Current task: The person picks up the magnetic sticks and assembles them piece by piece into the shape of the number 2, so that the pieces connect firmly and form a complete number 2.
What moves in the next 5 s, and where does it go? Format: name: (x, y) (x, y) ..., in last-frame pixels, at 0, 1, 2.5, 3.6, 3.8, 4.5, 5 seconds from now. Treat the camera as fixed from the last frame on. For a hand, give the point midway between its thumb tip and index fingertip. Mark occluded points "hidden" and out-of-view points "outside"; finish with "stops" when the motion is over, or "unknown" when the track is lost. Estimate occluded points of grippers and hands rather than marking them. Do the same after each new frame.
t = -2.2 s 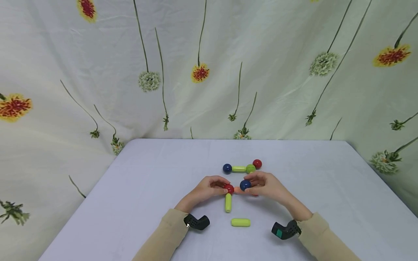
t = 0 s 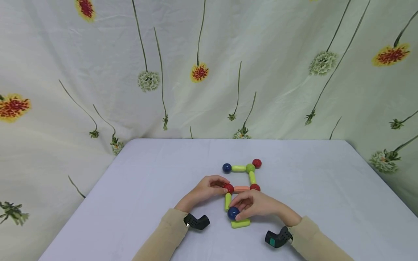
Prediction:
left hand: (220, 186) (220, 186) (218, 189) (221, 215) stops
right hand: (225, 211) (222, 213) (228, 218) (234, 223) (234, 224) (237, 221) (237, 217)

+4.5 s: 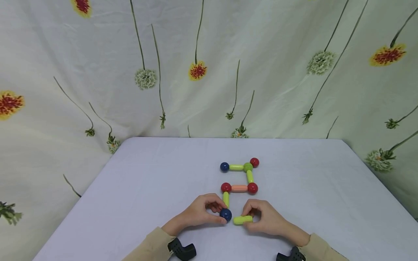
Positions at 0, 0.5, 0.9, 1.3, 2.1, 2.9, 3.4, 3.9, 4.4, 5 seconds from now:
right hand: (234, 220) (234, 216) (234, 215) (233, 216) (233, 216) (232, 212) (243, 188) (252, 168) (249, 162) (246, 161)

